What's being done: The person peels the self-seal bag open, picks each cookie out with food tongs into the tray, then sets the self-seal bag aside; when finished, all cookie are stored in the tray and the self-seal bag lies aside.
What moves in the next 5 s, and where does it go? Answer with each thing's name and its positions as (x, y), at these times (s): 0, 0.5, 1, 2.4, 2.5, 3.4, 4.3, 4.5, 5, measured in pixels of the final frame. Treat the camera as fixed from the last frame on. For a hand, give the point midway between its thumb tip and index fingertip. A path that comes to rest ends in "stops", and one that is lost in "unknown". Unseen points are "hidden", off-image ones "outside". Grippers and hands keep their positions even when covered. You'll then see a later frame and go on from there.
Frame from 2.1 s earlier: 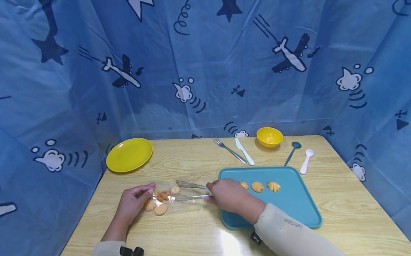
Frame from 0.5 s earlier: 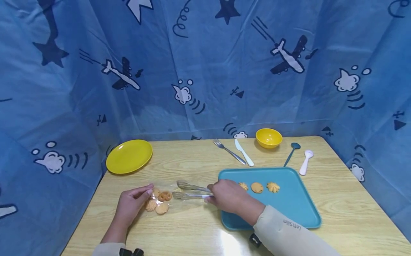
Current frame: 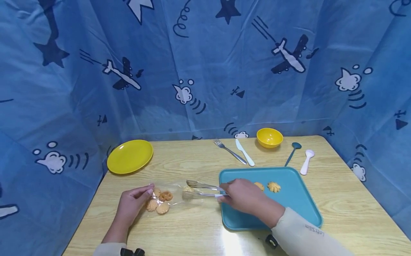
metal food tongs: (207, 191) (260, 184) (308, 189) (313, 190) (300, 189) (195, 190) (191, 189) (193, 189) (189, 189)
pale swirl cookie: (188, 189) (235, 178) (282, 180) (291, 186) stops
right hand: (219, 190) (267, 186) (314, 194) (314, 196) (304, 193) (209, 193) (205, 192) (207, 191) (203, 191)

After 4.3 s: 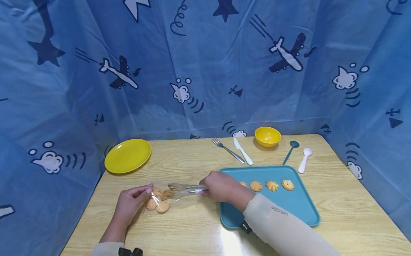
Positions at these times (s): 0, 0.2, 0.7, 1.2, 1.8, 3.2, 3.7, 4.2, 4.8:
metal food tongs: (189, 188) (191, 188) (187, 189) (190, 188) (186, 187) (184, 189) (195, 187) (201, 191) (202, 191)
brown pretzel-shaped cookie: (166, 195) (166, 195) (166, 195) (166, 195) (166, 195) (164, 195) (175, 194) (181, 196) (178, 197)
right hand: (203, 191) (205, 191) (201, 191) (203, 189) (199, 189) (198, 190) (208, 189) (214, 192) (215, 192)

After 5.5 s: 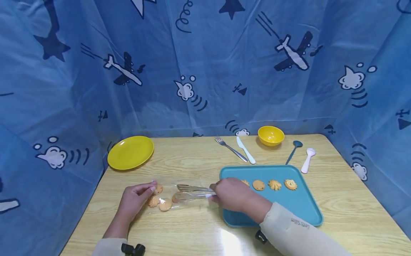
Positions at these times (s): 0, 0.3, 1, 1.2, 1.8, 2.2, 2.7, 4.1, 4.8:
brown pretzel-shaped cookie: (178, 198) (177, 199) (178, 198) (178, 197) (176, 199) (176, 199) (175, 200) (174, 203) (174, 208)

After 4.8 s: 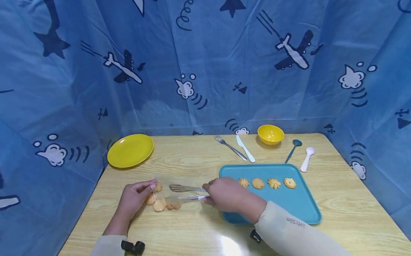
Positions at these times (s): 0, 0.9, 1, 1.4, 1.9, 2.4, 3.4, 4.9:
metal food tongs: (189, 193) (206, 190) (206, 189) (206, 190) (251, 197) (249, 199) (182, 190) (179, 193)
brown pretzel-shaped cookie: (173, 206) (192, 192) (192, 191) (191, 190) (234, 196) (235, 202) hidden (234, 203)
right hand: (205, 194) (218, 193) (219, 192) (221, 192) (260, 197) (257, 198) (196, 189) (194, 190)

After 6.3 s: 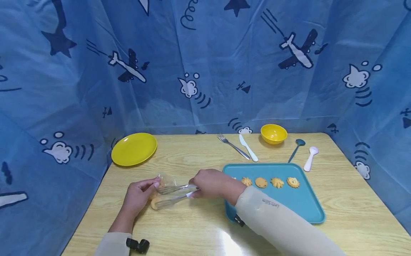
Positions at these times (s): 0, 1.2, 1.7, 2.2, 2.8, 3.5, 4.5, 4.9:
metal food tongs: (178, 193) (194, 185) (197, 184) (216, 182) (270, 194) (279, 202) (191, 183) (182, 183)
round golden cookie: (157, 203) (178, 189) (181, 187) (195, 183) (246, 191) (254, 199) hidden hidden
right hand: (194, 191) (208, 186) (212, 186) (228, 184) (279, 195) (286, 204) (208, 183) (197, 183)

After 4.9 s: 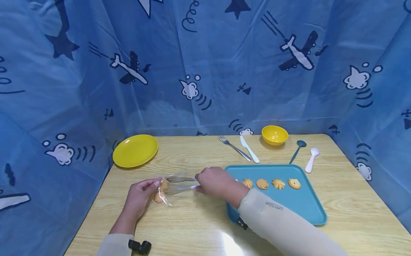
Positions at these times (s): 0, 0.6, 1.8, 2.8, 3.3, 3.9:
metal food tongs: (183, 184) (181, 184) (193, 186) (288, 196) (298, 204) (250, 188)
round speckled cookie: (164, 186) (164, 187) (177, 188) (263, 192) (273, 199) hidden
right hand: (199, 184) (196, 185) (209, 189) (295, 198) (307, 207) (261, 189)

